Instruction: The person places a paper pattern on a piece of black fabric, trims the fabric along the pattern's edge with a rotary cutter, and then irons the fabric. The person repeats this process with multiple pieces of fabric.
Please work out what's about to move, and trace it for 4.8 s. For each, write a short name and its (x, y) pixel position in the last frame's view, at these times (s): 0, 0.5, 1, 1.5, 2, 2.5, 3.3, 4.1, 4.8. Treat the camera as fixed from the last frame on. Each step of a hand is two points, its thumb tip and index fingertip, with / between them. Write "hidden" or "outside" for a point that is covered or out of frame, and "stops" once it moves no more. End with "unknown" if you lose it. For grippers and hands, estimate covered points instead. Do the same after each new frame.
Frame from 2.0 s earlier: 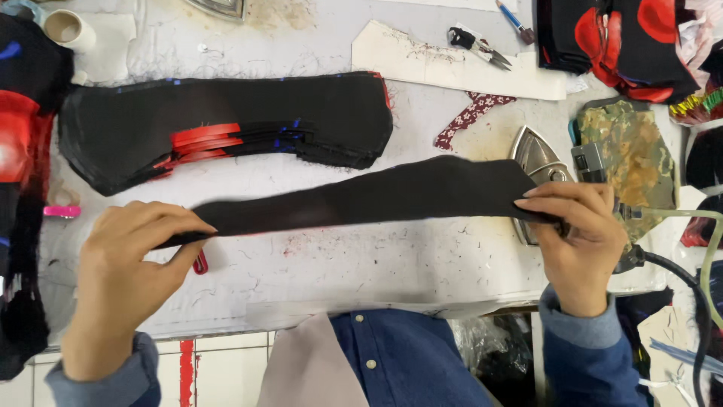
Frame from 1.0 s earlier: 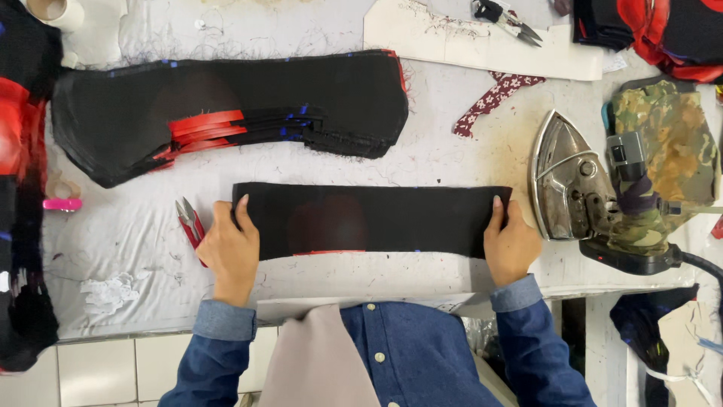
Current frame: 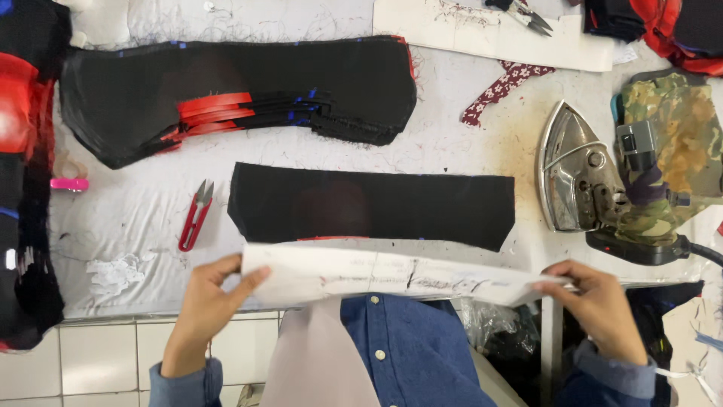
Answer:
white paper collar pattern: (390, 277) (376, 205) (377, 206) (373, 204) (366, 202) (370, 203) (376, 202) stops
left hand: (267, 267)/(259, 284) (247, 197)/(243, 211) (250, 197)/(247, 214) (249, 197)/(239, 227) (245, 197)/(239, 222) (253, 195)/(244, 219) (245, 199)/(229, 210) (253, 246)/(254, 259) (229, 197)/(220, 197)
right hand: (536, 281)/(544, 282) (503, 196)/(509, 198) (506, 194)/(512, 195) (497, 195)/(511, 193) (491, 233)/(495, 214) (481, 225)/(498, 212) (475, 224)/(491, 215) stops

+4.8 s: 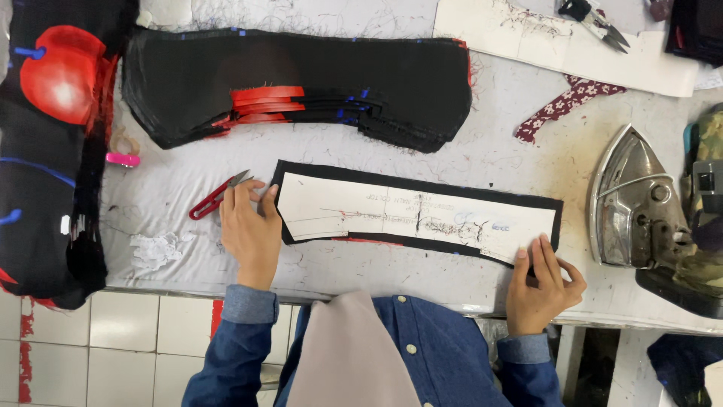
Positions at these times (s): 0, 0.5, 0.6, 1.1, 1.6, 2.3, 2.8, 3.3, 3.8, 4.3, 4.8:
red thread snips: (218, 196) (218, 196) (218, 196) (218, 196) (218, 196) (230, 189) (309, 201) (534, 290) (465, 303) (464, 283) (464, 284)
left hand: (272, 190)/(263, 190) (289, 187)/(287, 173) (289, 186)/(285, 174) (314, 250)/(325, 238) (342, 238)/(342, 220) (235, 197)/(222, 184) (302, 205)/(311, 212) (438, 265)/(440, 244) (480, 272)/(492, 238) (479, 268)/(497, 246) (478, 268)/(496, 245)
right hand: (525, 249)/(537, 240) (525, 250)/(538, 240) (524, 249)/(538, 240) (528, 252)/(539, 242) (521, 253)/(525, 244) (540, 263)/(564, 247) (509, 265)/(513, 244) (566, 276)/(534, 269) (503, 283)/(477, 302) (497, 264)/(478, 292) (495, 260)/(483, 292)

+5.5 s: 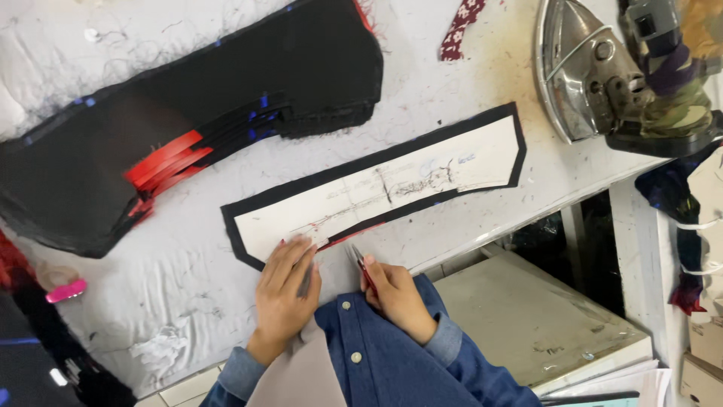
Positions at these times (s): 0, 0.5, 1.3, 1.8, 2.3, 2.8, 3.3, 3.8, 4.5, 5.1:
red thread snips: (364, 270) (336, 266) (330, 255) (331, 248) (329, 249) (237, 276) (220, 280) stops
steam iron with camouflage-wrapped handle: (616, 77) (616, 77) (616, 77) (616, 77) (616, 77) (616, 77) (616, 77) (616, 77) (545, 174) (473, 199)
left hand: (318, 263)/(321, 249) (311, 264)/(315, 245) (315, 271)/(320, 248) (317, 272)/(323, 250) (315, 273)/(321, 252) (149, 281)/(151, 262) (419, 228)/(412, 204) (427, 194)/(417, 196) (428, 190)/(406, 192) (393, 229)/(354, 205)
right hand: (370, 256)/(366, 291) (336, 253)/(331, 289) (332, 253)/(345, 292) (332, 252)/(344, 291) (333, 255)/(341, 294) (249, 307)/(234, 273) (443, 202)/(437, 196) (538, 109)/(552, 89) (572, 227)/(549, 188) (456, 242)/(459, 205)

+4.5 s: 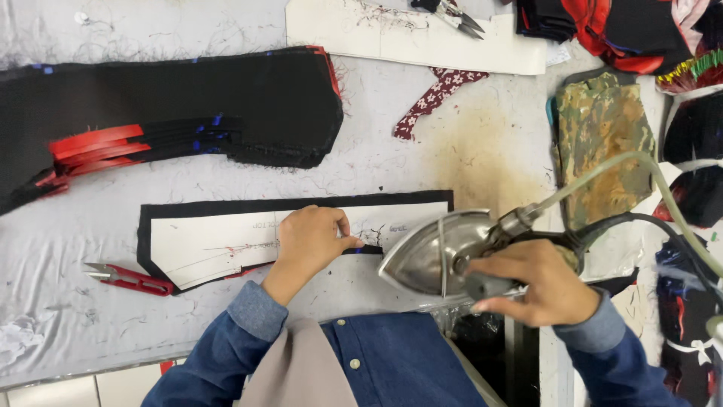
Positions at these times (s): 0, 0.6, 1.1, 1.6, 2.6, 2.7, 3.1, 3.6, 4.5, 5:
white paper collar pattern: (294, 235) (294, 235) (294, 235) (294, 235) (294, 235) (294, 235) (294, 235) (294, 235) (319, 206) (340, 293)
steam iron with camouflage-wrapped handle: (469, 258) (403, 264) (439, 258) (372, 266) (317, 269) (308, 264) (297, 251) (488, 231) (529, 175) (529, 175)
left hand: (365, 245)/(345, 241) (321, 273)/(291, 238) (305, 253)/(285, 241) (266, 265)/(247, 252) (219, 246)/(214, 248) (174, 238)/(183, 241) (143, 251)/(168, 248) (225, 254)/(210, 239) (177, 278)/(150, 246) (183, 235)/(161, 246)
right hand: (473, 311)/(464, 270) (372, 300)/(385, 265) (397, 290)/(416, 261) (333, 300)/(351, 265) (262, 316)/(267, 277) (247, 307)/(254, 268) (232, 296)/(243, 254) (481, 221)/(500, 209) (385, 201)/(390, 200) (438, 226)/(463, 211)

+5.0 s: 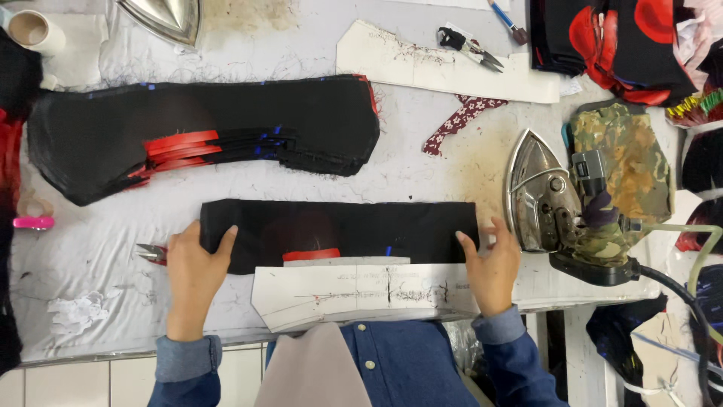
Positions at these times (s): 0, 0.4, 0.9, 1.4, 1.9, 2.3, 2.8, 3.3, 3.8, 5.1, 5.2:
black fabric collar piece with cherry print: (339, 232) (256, 146) (193, 114) stops
black fabric collar piece with cherry print: outside outside outside outside outside outside outside (6, 363) (69, 346) (77, 348) (75, 348)
left hand: (234, 230)/(214, 240) (75, 133)/(86, 154) (27, 177)/(2, 161) outside outside outside outside outside outside/(24, 367) (43, 376)/(54, 365) (42, 376)/(53, 366)
right hand: (461, 235)/(484, 222) (420, 141)/(429, 143) (331, 104)/(351, 79) (17, 237)/outside outside outside outside outside outside (6, 379)/(5, 366) (2, 386)/outside

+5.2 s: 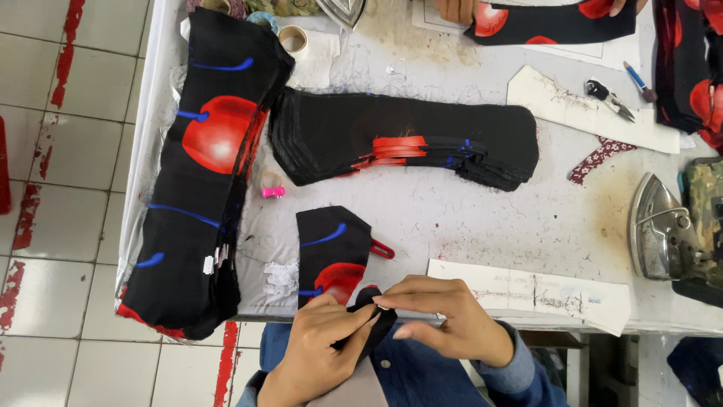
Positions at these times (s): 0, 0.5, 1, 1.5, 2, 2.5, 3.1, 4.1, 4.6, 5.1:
black fabric collar piece with cherry print: (345, 303) (343, 300) (347, 293) (313, 316) outside outside (459, 308) (504, 227) (496, 227) (494, 226)
left hand: (374, 316)/(381, 309) (375, 308)/(375, 309) (377, 309)/(361, 325) (334, 330)/(332, 328) outside outside (373, 316)/(377, 305) (410, 204)/(393, 209) (393, 206)/(378, 216) (401, 220)/(394, 211)
right hand: (397, 314)/(376, 302) (378, 292)/(373, 294) (376, 286)/(374, 295) (321, 316)/(313, 313) (289, 271)/(292, 272) (285, 303)/(269, 291) (580, 285)/(573, 283) (585, 257)/(598, 242) (580, 260)/(593, 244) (611, 292)/(622, 279)

